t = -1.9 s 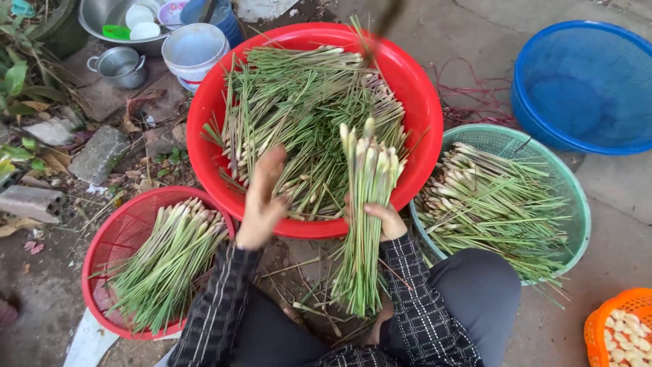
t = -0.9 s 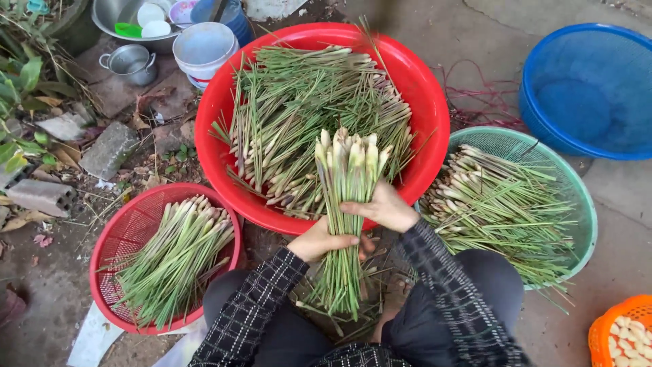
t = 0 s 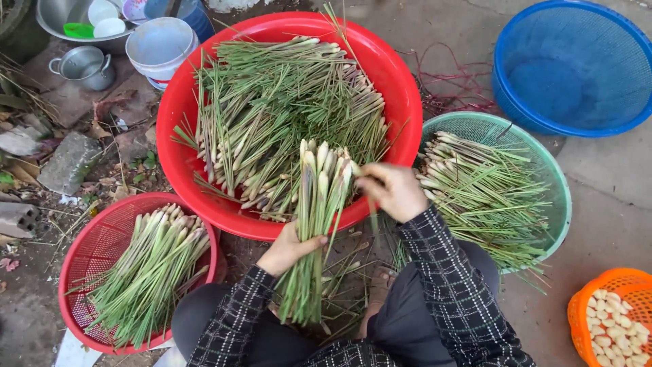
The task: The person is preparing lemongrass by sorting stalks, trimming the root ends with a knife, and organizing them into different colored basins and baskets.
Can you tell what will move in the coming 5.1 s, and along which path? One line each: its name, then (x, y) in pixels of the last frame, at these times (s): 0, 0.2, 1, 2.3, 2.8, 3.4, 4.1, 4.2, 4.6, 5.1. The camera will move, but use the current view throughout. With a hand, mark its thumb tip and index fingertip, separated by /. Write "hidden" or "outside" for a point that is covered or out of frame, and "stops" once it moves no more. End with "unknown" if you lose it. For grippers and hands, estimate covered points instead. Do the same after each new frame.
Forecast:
large lemongrass bundle: (314, 226) (312, 231) (314, 231) (302, 219) (301, 220) (300, 222) (281, 208) (279, 209) (312, 217) (317, 227)
small bunch of thick lemongrass stalks: hidden hidden hidden (378, 174) (377, 195) (403, 165) (394, 168) (419, 149) (492, 200) (381, 199)
left hand: (329, 238)/(327, 229) (324, 243)/(323, 237) (324, 245)/(320, 230) (326, 231)/(320, 218) (323, 224)/(317, 214) (324, 234)/(318, 221) (305, 211)/(300, 201) (300, 213)/(295, 204) (329, 225)/(327, 211) (335, 242)/(336, 230)
right hand: (362, 181)/(364, 175) (401, 157)/(396, 152) (359, 197)/(360, 194) (377, 143)/(371, 140) (357, 161)/(353, 151) (372, 172)/(363, 165) (385, 144)/(383, 139) (420, 131)/(419, 122) (432, 181)/(434, 165) (344, 176)/(353, 169)

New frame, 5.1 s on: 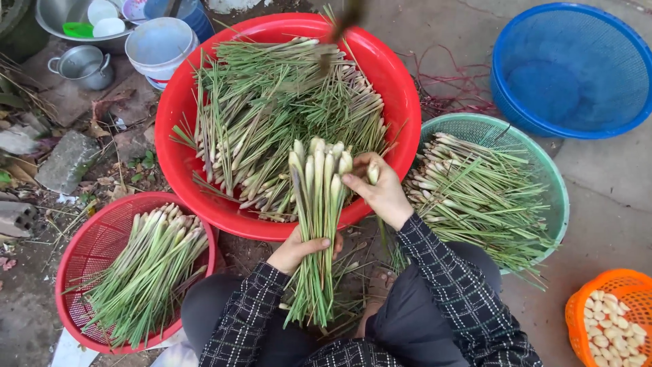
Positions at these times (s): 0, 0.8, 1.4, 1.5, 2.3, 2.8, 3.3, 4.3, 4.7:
large lemongrass bundle: (317, 226) (308, 234) (307, 228) (299, 225) (306, 229) (295, 225) (336, 201) (323, 226) (324, 233)
small bunch of thick lemongrass stalks: (380, 199) (396, 211) (375, 194) (399, 181) (380, 199) (480, 165) (441, 175) (376, 192) (390, 208)
left hand: (334, 241)/(335, 229) (322, 253)/(325, 241) (314, 236)/(314, 212) (317, 232)/(317, 199) (329, 237)/(329, 232) (312, 231)/(316, 222) (340, 224)/(316, 179) (340, 241)/(342, 234) (339, 246)/(339, 238)
right hand: (344, 175)/(352, 169) (356, 210)/(360, 185) (384, 154)/(370, 150) (422, 134)/(408, 126) (344, 185)/(349, 177) (438, 157)/(435, 145) (321, 183)/(330, 178) (344, 176)/(354, 159) (348, 178)/(357, 168)

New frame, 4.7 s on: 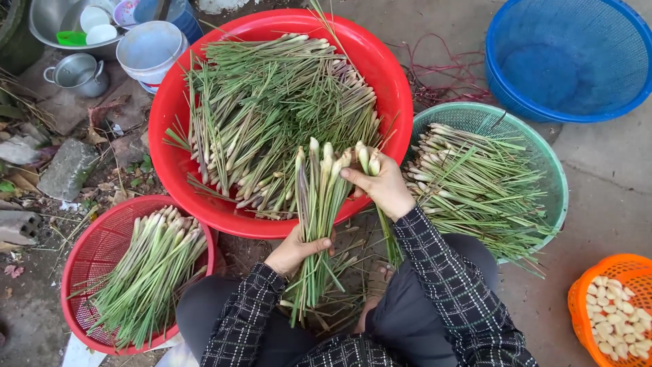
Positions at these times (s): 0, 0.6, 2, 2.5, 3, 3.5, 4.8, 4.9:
large lemongrass bundle: (316, 226) (293, 217) (520, 108) (497, 135) (497, 135) (497, 135) hidden hidden
small bunch of thick lemongrass stalks: (381, 199) (466, 156) (537, 114) (588, 163) (558, 238) (508, 253) (511, 218) (457, 189)
left hand: (332, 239)/(332, 231) (309, 223)/(307, 218) (396, 211)/(394, 207) (433, 176)/(451, 162) (435, 208)/(443, 195) (432, 201)/(433, 203) (249, 187)/(242, 185) (251, 189)/(245, 183)
right hand: (338, 171)/(346, 160) (421, 148)/(425, 134) (499, 112)/(486, 84) (554, 135)/(548, 107) (497, 218)/(501, 193) (459, 230)/(451, 204) (441, 202)/(449, 204) (401, 183)/(402, 172)

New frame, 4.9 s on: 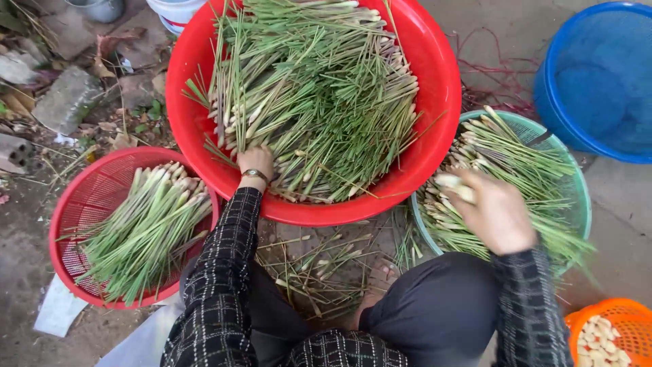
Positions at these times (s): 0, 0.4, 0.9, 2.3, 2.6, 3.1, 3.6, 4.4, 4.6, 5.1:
small bunch of thick lemongrass stalks: (509, 216) (401, 169) (375, 152) (391, 151) (394, 152) (350, 144) (368, 154) (439, 132) (445, 127) (429, 126)
single lemongrass stalk: hidden hidden hidden hidden hidden (258, 117) (339, 175) hidden hidden hidden
left hand: (267, 160)/(261, 153) (310, 177)/(304, 176) (255, 154)/(255, 149) (266, 156)/(261, 152) (263, 157)/(257, 150) (246, 105)/(226, 87) (311, 127)/(310, 127) (360, 236)/(379, 224) (306, 157)/(314, 158) (273, 154)/(268, 150)
right hand: (446, 195)/(449, 183) (344, 156)/(345, 153) (325, 160)/(312, 129) (340, 148)/(329, 135) (346, 149)/(335, 136) (324, 127)/(314, 110) (317, 149)/(320, 129) (476, 89)/(454, 66) (488, 81)/(468, 64) (430, 96)/(436, 80)

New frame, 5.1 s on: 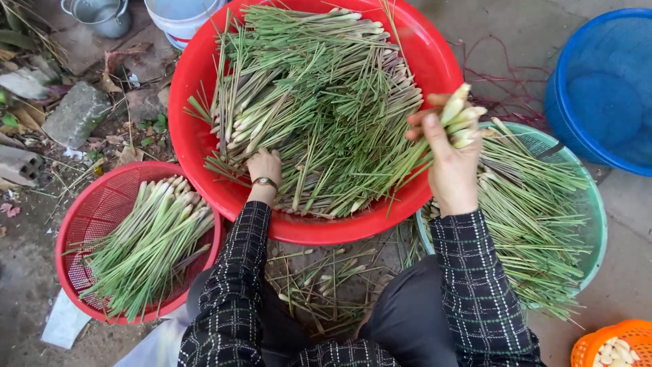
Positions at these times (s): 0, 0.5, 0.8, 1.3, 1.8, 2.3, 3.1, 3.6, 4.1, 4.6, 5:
small bunch of thick lemongrass stalks: (428, 145) (410, 147) (377, 181) (395, 152) (391, 173) (391, 172) (417, 133) (410, 146) (398, 144) (388, 151) (370, 181)
single lemongrass stalk: hidden (272, 127) (296, 194) hidden hidden hidden hidden hidden hidden hidden hidden
single lemongrass stalk: hidden hidden hidden hidden hidden hidden (307, 140) (358, 193) (358, 193) hidden hidden
single lemongrass stalk: hidden hidden hidden hidden hidden hidden hidden hidden (246, 130) (289, 162) (274, 201)
left hand: (275, 165)/(270, 161) (254, 119)/(251, 111) (262, 129)/(264, 107) (279, 141)/(283, 138) (283, 179)/(275, 171) (290, 166)/(288, 155) (244, 124)/(253, 129) (276, 184)/(271, 183) (222, 109)/(220, 99) (258, 115)/(258, 109) (273, 121)/(274, 120)
right hand: (428, 114)/(435, 97) (377, 132)/(385, 107) (347, 153)/(343, 136) (346, 153)/(340, 137) (348, 182)/(338, 166) (346, 175)/(342, 155) (391, 124)/(403, 100) (383, 137)/(391, 114) (371, 136)/(377, 113) (356, 150)/(362, 127) (341, 155)/(339, 141)

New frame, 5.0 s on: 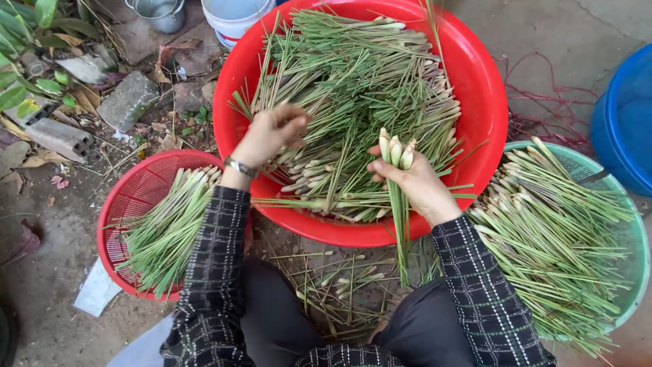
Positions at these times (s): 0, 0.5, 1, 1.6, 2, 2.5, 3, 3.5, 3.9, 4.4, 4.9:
small bunch of thick lemongrass stalks: (398, 194) (401, 191) (406, 188) (411, 189) (411, 181) (417, 183) (409, 185) (414, 188) (420, 182) (451, 176) (455, 178)
handful of thin lemongrass stalks: hidden hidden hidden hidden hidden hidden hidden (304, 124) (292, 108) (346, 108) (349, 133)
left hand: (308, 126)/(308, 126) (293, 158)/(292, 155) (307, 161)/(305, 151) (294, 135)/(292, 135) (265, 161)/(265, 161) (285, 143)/(283, 144) (301, 158)/(288, 151) (301, 159)/(293, 143) (257, 139)/(260, 122) (332, 165)/(321, 139) (347, 163)/(348, 161)
right hand: (372, 165)/(371, 151) (376, 159)/(376, 146) (383, 155)/(381, 142) (388, 155)/(388, 141) (390, 147)/(389, 132) (395, 152)/(396, 135) (385, 152)/(385, 136) (392, 152)/(393, 135) (400, 147)/(401, 131) (442, 133)/(445, 117) (443, 137)/(447, 123)

